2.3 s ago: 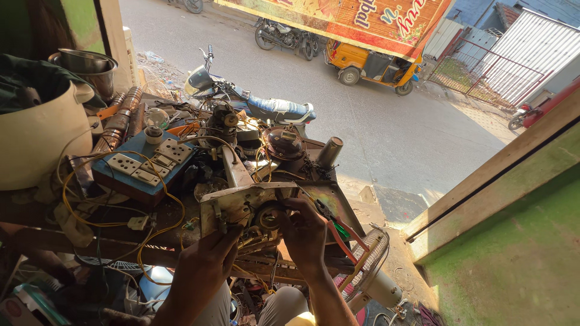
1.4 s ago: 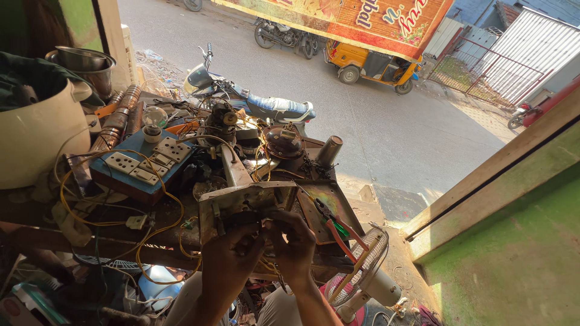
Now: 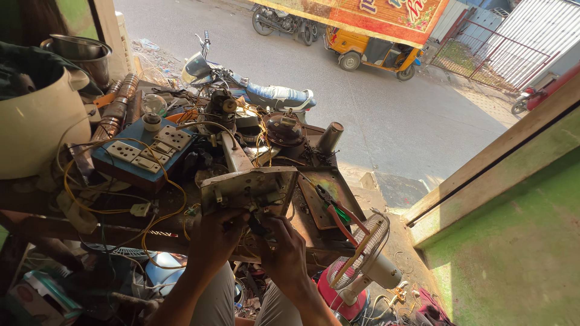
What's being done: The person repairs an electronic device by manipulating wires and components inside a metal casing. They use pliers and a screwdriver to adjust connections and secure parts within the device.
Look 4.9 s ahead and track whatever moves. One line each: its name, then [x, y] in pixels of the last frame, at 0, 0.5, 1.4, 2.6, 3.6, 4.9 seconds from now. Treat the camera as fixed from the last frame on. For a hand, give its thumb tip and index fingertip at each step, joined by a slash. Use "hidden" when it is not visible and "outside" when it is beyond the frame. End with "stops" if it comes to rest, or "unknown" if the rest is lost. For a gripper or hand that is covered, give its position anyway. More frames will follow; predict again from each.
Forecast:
table fan body with open square metal base: [248, 196] [244, 195] [237, 190] [239, 196] [240, 195] [247, 195]
roll of black electrical tape: [261, 226] [260, 228] [239, 310] [324, 207] stops
left hand: [249, 215]/[247, 212] [247, 216]/[247, 214] [241, 196]/[241, 190] [265, 204]/[271, 188] [255, 205]/[255, 183] [256, 203]/[265, 187]
right hand: [257, 235]/[264, 221] [247, 237]/[259, 215] [224, 302]/[229, 297] [280, 191]/[275, 183] [265, 203]/[268, 189] [264, 211]/[270, 199]

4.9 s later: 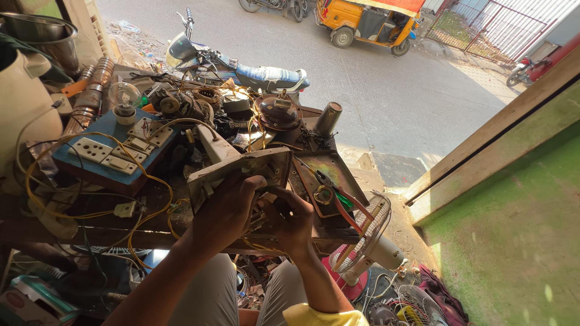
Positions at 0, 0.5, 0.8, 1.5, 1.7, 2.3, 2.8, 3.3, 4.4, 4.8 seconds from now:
table fan body with open square metal base: [241, 188] [240, 188] [240, 186] [234, 187] [229, 191] [212, 195] [188, 203] [253, 189] stops
roll of black electrical tape: [324, 195] [324, 195] [324, 195] [323, 195] [329, 193] [261, 224] [238, 214] [282, 203] [291, 219] [267, 219]
left hand: [251, 196]/[260, 180] [252, 199]/[254, 191] [252, 196]/[256, 186] [247, 200]/[252, 189] [241, 194]/[248, 187] [232, 220]/[223, 213] [205, 223]/[192, 214] [225, 206]/[207, 187] [268, 232]/[265, 208] [257, 213]/[258, 207]
right hand: [261, 204]/[267, 191] [272, 205]/[272, 206] [296, 228]/[299, 226] [328, 208]/[328, 196] [323, 203]/[328, 195] [260, 240]/[267, 228] [231, 229]/[240, 222] [278, 212]/[284, 211] [285, 235]/[290, 226] [265, 236]/[271, 228]

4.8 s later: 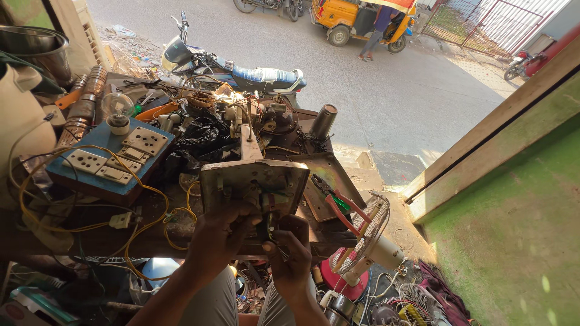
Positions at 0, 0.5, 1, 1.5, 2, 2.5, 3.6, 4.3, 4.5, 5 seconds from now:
roll of black electrical tape: [266, 226] [273, 224] [268, 209] [264, 204] [265, 197] [261, 208] [273, 206] [275, 187] [275, 186] hidden
left hand: [255, 221]/[256, 214] [251, 202]/[262, 193] [247, 199]/[262, 175] [247, 200]/[249, 187] [246, 203]/[256, 179] [244, 206]/[265, 185] [253, 209]/[257, 182] [249, 203]/[255, 186] [246, 203]/[257, 187] [243, 208]/[255, 191]
right hand: [264, 244]/[270, 235] [276, 242]/[272, 239] [268, 226]/[266, 226] [260, 219]/[261, 218] [262, 213]/[259, 218] [259, 224]/[260, 226] [274, 225]/[272, 199] [267, 197]/[282, 194] [263, 206]/[282, 186] [264, 201]/[275, 181]

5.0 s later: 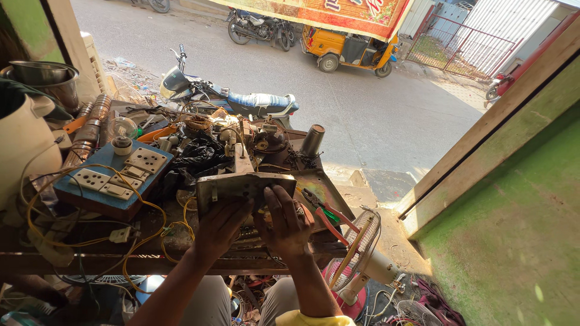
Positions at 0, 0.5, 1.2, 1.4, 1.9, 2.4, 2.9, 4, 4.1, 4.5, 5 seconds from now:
table fan body with open square metal base: [246, 203] [245, 204] [248, 206] [247, 207] [248, 209] [250, 210] [251, 209] [248, 214] [249, 216] [248, 218] [248, 208]
roll of black electrical tape: hidden hidden hidden hidden [273, 214] [274, 225] hidden hidden hidden hidden [317, 204]
left hand: [239, 219]/[251, 202] [245, 214]/[252, 203] [251, 223]/[250, 210] [254, 216]/[256, 205] [257, 212]/[262, 210] [257, 214]/[262, 213] [259, 213]/[265, 213] [267, 212]/[268, 208] [266, 214]/[268, 209] [264, 214]/[263, 209] [257, 204]/[260, 202]
right hand: [259, 210]/[268, 190] [256, 214]/[269, 190] [262, 212]/[266, 202] [268, 219]/[262, 206] [259, 227]/[269, 227] [258, 236]/[268, 235] [271, 224]/[279, 217] [267, 220]/[273, 209] [267, 218]/[272, 209] [259, 224]/[262, 222] [308, 199]/[316, 194]

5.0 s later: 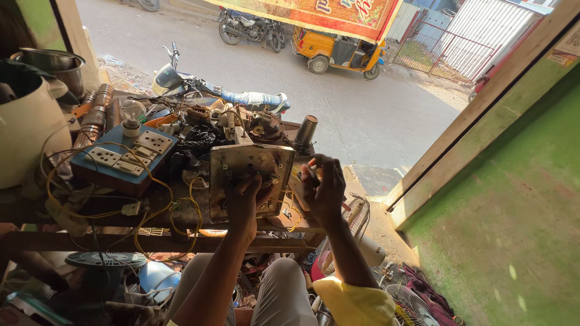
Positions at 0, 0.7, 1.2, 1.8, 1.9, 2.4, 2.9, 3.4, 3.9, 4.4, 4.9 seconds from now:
table fan body with open square metal base: [250, 181] [253, 177] [253, 177] [255, 171] stops
left hand: [259, 177]/[261, 176] [252, 175]/[259, 174] [259, 183]/[261, 179] [250, 177]/[260, 163] [252, 177]/[258, 162] [247, 182]/[264, 163] [254, 183]/[264, 162] [251, 178]/[267, 162] [251, 181]/[262, 168] stops
right hand: [306, 169]/[313, 164] [271, 177]/[276, 168] [270, 176]/[272, 173] [270, 168]/[273, 167] [269, 167]/[279, 161] [265, 176]/[269, 168] [269, 179]/[272, 173] [271, 182]/[265, 172] [273, 170]/[275, 170] [269, 174]/[268, 163] [273, 175]/[266, 166]

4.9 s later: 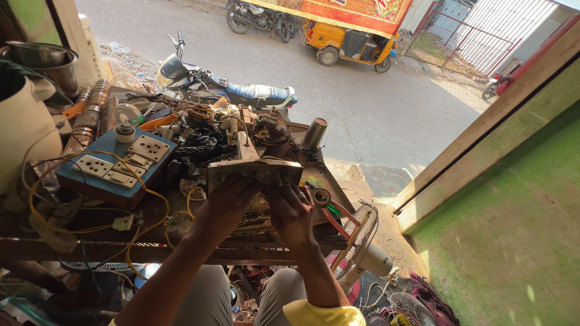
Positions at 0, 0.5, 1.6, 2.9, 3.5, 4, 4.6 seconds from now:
roll of black electrical tape: [321, 197] [321, 197] [314, 185] hidden hidden hidden hidden
flat square metal cover plate: [318, 197] [318, 197] [318, 197] [322, 196] [345, 181] [341, 183] [308, 242]
left hand: [245, 200]/[258, 185] [247, 199]/[261, 187] [261, 200]/[265, 188] [195, 244]/[193, 234] [210, 260]/[206, 248] [198, 260]/[193, 248] [282, 249]/[257, 198]
right hand: [274, 197]/[267, 188] [276, 198]/[269, 191] [315, 203]/[320, 182] [344, 209]/[353, 203] [373, 200]/[381, 192] [332, 199]/[328, 196] [271, 310]/[277, 309]

